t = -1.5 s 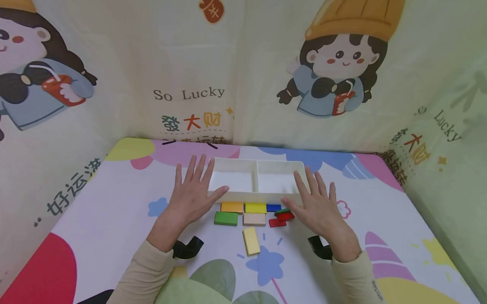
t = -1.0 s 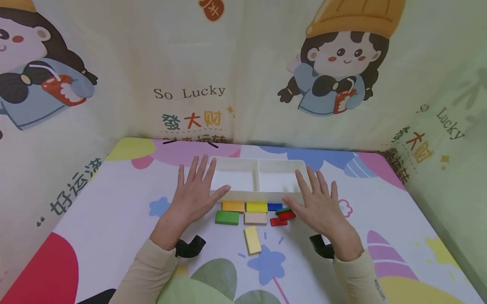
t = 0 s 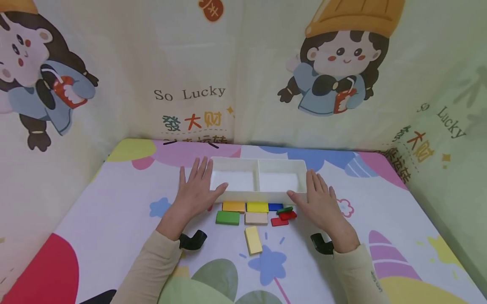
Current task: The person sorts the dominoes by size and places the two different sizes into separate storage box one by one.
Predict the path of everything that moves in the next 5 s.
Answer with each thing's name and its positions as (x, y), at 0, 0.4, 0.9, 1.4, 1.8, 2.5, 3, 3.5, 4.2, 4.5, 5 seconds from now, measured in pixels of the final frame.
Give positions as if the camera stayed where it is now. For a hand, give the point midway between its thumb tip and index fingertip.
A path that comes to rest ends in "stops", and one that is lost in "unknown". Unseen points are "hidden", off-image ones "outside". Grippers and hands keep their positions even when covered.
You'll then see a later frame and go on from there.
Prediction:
small red domino: (288, 215) (288, 215) (288, 215) (288, 215) (288, 215) (290, 215) (297, 216) (297, 210) (295, 186) (291, 179) (280, 174)
right hand: (300, 183) (301, 184) (303, 191) (298, 202) (292, 213) (286, 220) (293, 220) (294, 216) (291, 190) (285, 184) (274, 180)

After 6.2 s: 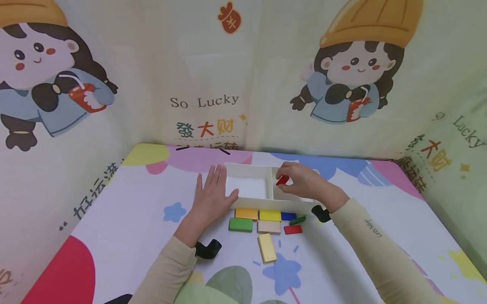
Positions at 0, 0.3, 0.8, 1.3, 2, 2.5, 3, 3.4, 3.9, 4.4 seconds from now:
right hand: (277, 188) (276, 185) (276, 184) (277, 183) (281, 188) (276, 189) (273, 188) (288, 187) (302, 201) (305, 214)

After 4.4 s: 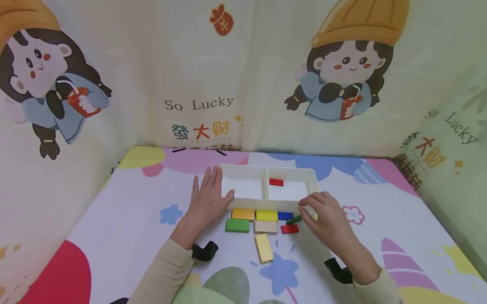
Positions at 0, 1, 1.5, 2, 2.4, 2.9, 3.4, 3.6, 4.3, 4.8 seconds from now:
small dark green domino: (294, 220) (295, 223) (297, 224) (304, 223) (307, 220) (307, 211) (301, 191) (298, 187) (289, 186) (284, 184)
right hand: (300, 213) (296, 231) (299, 231) (306, 229) (309, 226) (310, 218) (302, 196) (299, 192) (291, 189) (289, 187)

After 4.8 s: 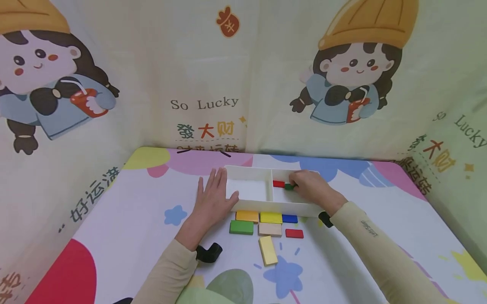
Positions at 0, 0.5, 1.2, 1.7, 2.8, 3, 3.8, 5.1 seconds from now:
right hand: (295, 190) (293, 189) (291, 188) (293, 188) (304, 213) (306, 218) (296, 235) (296, 240)

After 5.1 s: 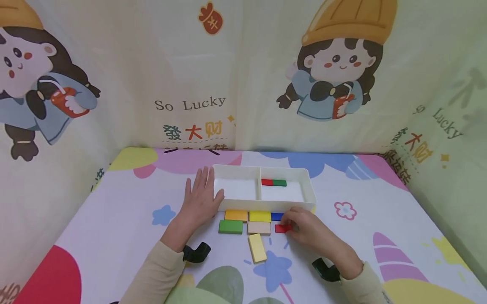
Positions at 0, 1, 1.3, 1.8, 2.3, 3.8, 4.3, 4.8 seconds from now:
small red domino: (283, 228) (283, 225) (284, 223) (283, 224) (282, 222) (286, 195) (279, 190) (272, 190)
right hand: (284, 234) (284, 229) (284, 229) (284, 230) (283, 227) (286, 199) (280, 193) (271, 193)

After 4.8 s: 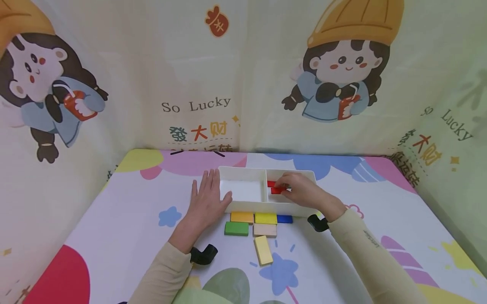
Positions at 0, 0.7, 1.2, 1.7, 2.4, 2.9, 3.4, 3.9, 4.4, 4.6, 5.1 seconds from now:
right hand: (277, 194) (272, 194) (266, 192) (266, 192) (270, 194) (275, 194) (288, 195) (299, 205) (294, 223) (292, 229) (292, 230)

